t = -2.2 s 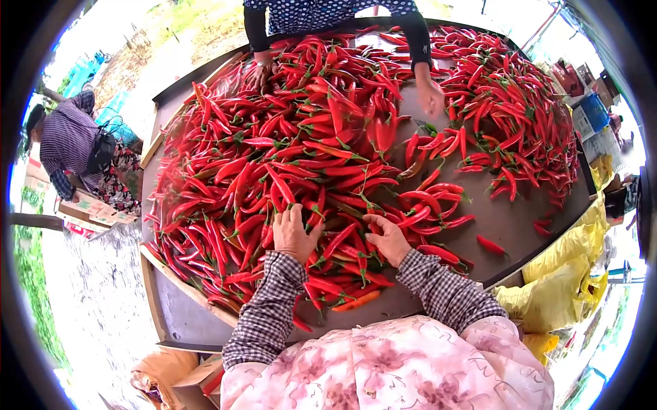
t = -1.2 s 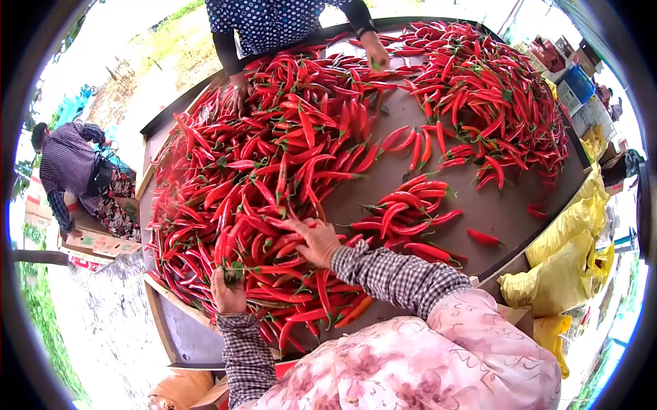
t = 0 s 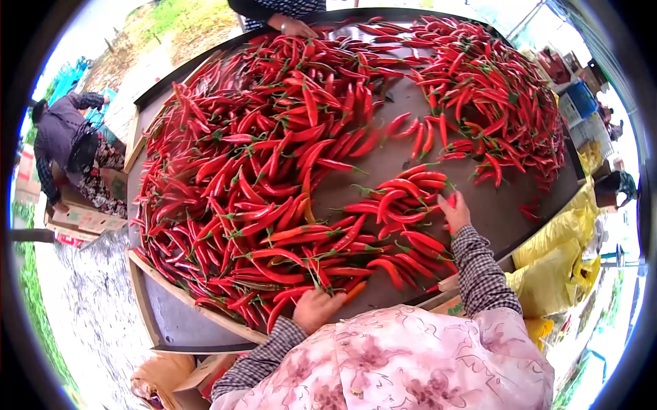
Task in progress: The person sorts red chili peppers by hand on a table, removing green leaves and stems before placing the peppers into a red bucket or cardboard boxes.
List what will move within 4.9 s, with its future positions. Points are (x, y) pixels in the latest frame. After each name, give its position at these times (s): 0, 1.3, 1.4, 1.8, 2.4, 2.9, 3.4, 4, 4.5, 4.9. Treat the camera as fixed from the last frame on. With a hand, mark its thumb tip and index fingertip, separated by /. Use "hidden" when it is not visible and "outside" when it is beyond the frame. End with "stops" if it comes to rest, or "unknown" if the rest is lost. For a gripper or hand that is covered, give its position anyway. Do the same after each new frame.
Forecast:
bunch of green leaves: (322, 288) (313, 221) (325, 233) (315, 260) (308, 220) (342, 312) (334, 269) (315, 310) (255, 377) (279, 392)
red chili pepper: hidden (335, 194) (330, 206) (362, 183) hidden hidden hidden hidden hidden hidden
small bunch of red chili peppers: hidden (393, 277) (393, 277) (393, 277) (393, 277) (414, 264) hidden hidden hidden hidden
left hand: (325, 306)/(335, 292) (309, 225)/(306, 219) (330, 231)/(331, 229) (324, 256)/(323, 252) (306, 221)/(305, 217) (348, 300)/(346, 303) (333, 265)/(334, 265) (316, 298)/(319, 298) (246, 368)/(251, 369) (285, 390)/(282, 395)
right hand: (439, 201)/(451, 192) (349, 192)/(337, 173) (345, 207)/(333, 186) (370, 196)/(363, 178) (362, 248)/(362, 239) (448, 250)/(446, 244) (357, 238)/(354, 233) (316, 203)/(311, 197) (304, 186)/(297, 175) (312, 185)/(307, 175)

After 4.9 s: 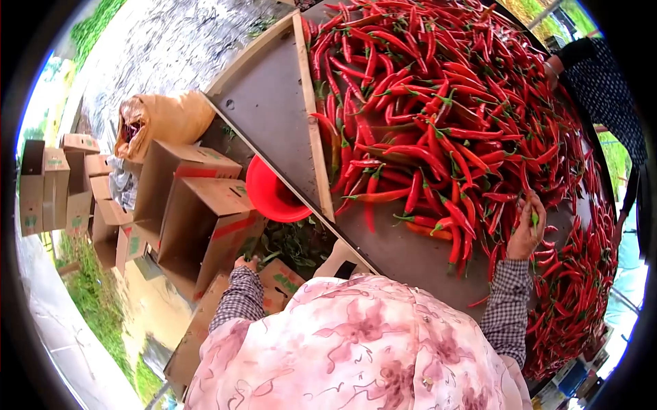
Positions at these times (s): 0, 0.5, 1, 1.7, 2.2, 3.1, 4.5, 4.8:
orange-brown chili pepper: (530, 205) (388, 224) (274, 205) hidden hidden hidden hidden hidden
left hand: (257, 257)/(246, 255) (309, 229)/(317, 225) (269, 227)/(279, 227) (251, 185)/(244, 180) (417, 241)/(447, 224) (429, 211)/(458, 199) (397, 294)/(403, 266) (347, 269)/(350, 251)
right hand: (530, 206)/(531, 196) (419, 202)/(403, 207) (408, 252)/(415, 226) (472, 201)/(494, 188) (485, 256)/(523, 230) (463, 236)/(501, 201) (471, 242)/(508, 216) (472, 235)/(487, 221)

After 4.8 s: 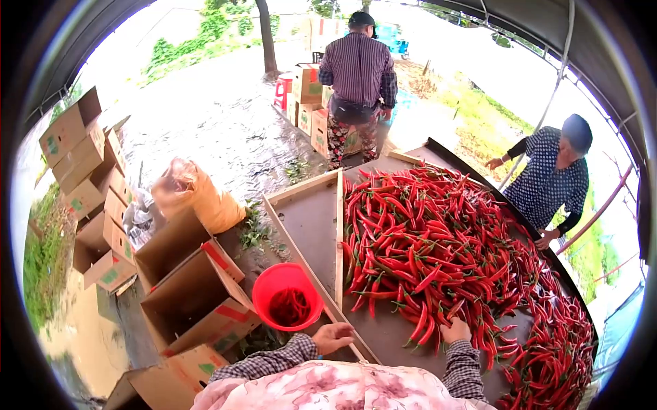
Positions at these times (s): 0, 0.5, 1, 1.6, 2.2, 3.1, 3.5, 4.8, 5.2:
left hand: (351, 341)/(353, 331) (286, 360)/(282, 358) (286, 355)/(283, 352) (286, 360)/(282, 358) (290, 365)/(284, 359) (294, 343)/(289, 338) (292, 338)/(287, 331) (355, 322)/(355, 308) (359, 324)/(359, 310)
right hand: (442, 325)/(453, 317) (391, 323)/(416, 298) stops

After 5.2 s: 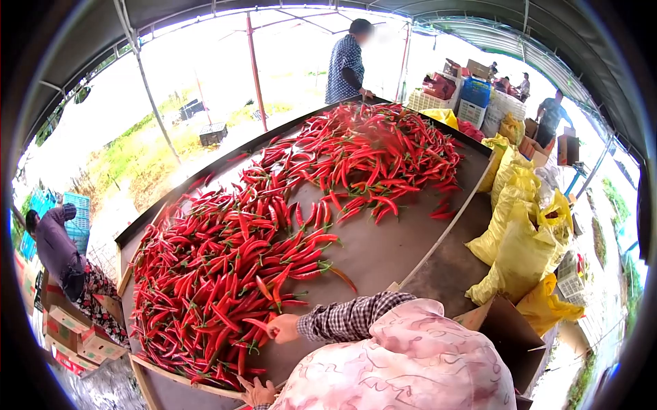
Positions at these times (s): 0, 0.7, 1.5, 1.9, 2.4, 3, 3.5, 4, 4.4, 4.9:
left hand: (270, 383)/(256, 379) (269, 384)/(256, 379) (269, 387)/(253, 380) (268, 372)/(254, 370) (278, 364)/(261, 366) (279, 363)/(261, 364) (283, 363)/(265, 361) (283, 364)/(265, 363) (299, 314)/(285, 308) (331, 301)/(334, 312)
right hand: (278, 340)/(273, 336) (321, 341)/(298, 316) (330, 289)/(322, 269) (386, 188)/(402, 175) (330, 239)/(325, 225) (367, 255)/(366, 238) (321, 296)/(311, 274) (309, 254)/(305, 251) (322, 253)/(320, 253) (420, 226)/(414, 205)

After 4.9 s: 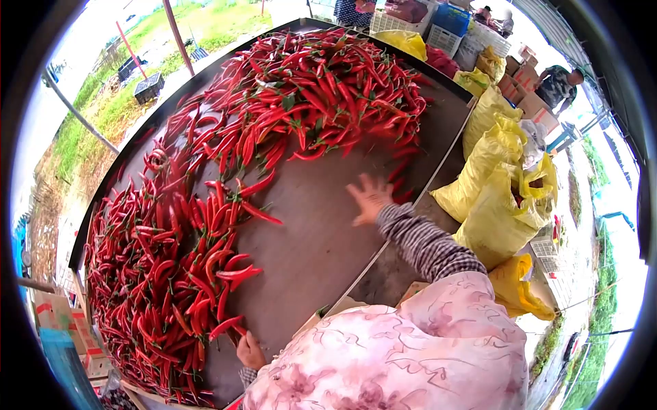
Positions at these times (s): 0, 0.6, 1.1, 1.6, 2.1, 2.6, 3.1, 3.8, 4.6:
left hand: (247, 332)/(254, 341) (244, 360)/(248, 369) (250, 358)/(252, 365) (250, 359)/(252, 364) (251, 358)/(252, 364) (251, 294)/(260, 301) (267, 286)/(281, 285) (224, 300)/(216, 295) (269, 279)/(279, 278)
right hand: (356, 226)/(349, 191) (327, 153)/(330, 135) (330, 150)/(328, 130) (287, 144)/(293, 136) (283, 207)/(281, 193) (270, 289)/(249, 281) (274, 264)/(251, 240) (281, 189)/(273, 182) (281, 292)/(272, 284)

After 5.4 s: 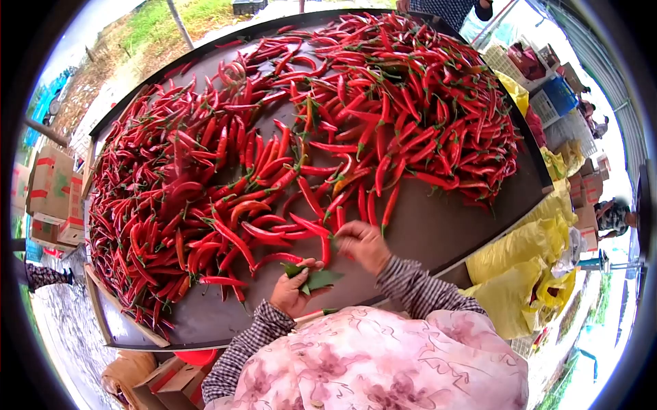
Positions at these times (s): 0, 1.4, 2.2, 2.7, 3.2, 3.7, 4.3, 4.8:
bunch of green leaves and stems: (310, 278) (245, 295) (242, 323) (242, 322) (243, 322) (273, 268) (249, 290) (246, 324)
left hand: (304, 269)/(312, 261) (251, 290)/(251, 290) (244, 320)/(241, 319) (244, 323)/(242, 318) (244, 321)/(242, 316) (284, 264)/(288, 267) (259, 288)/(261, 292) (248, 323)/(247, 320)
right hand: (339, 239)/(338, 235) (386, 109)/(409, 94) (273, 179)/(270, 165) (335, 146)/(342, 138) (345, 190)/(346, 190) (315, 220)/(319, 217) (350, 150)/(352, 138) (377, 136)/(378, 102)

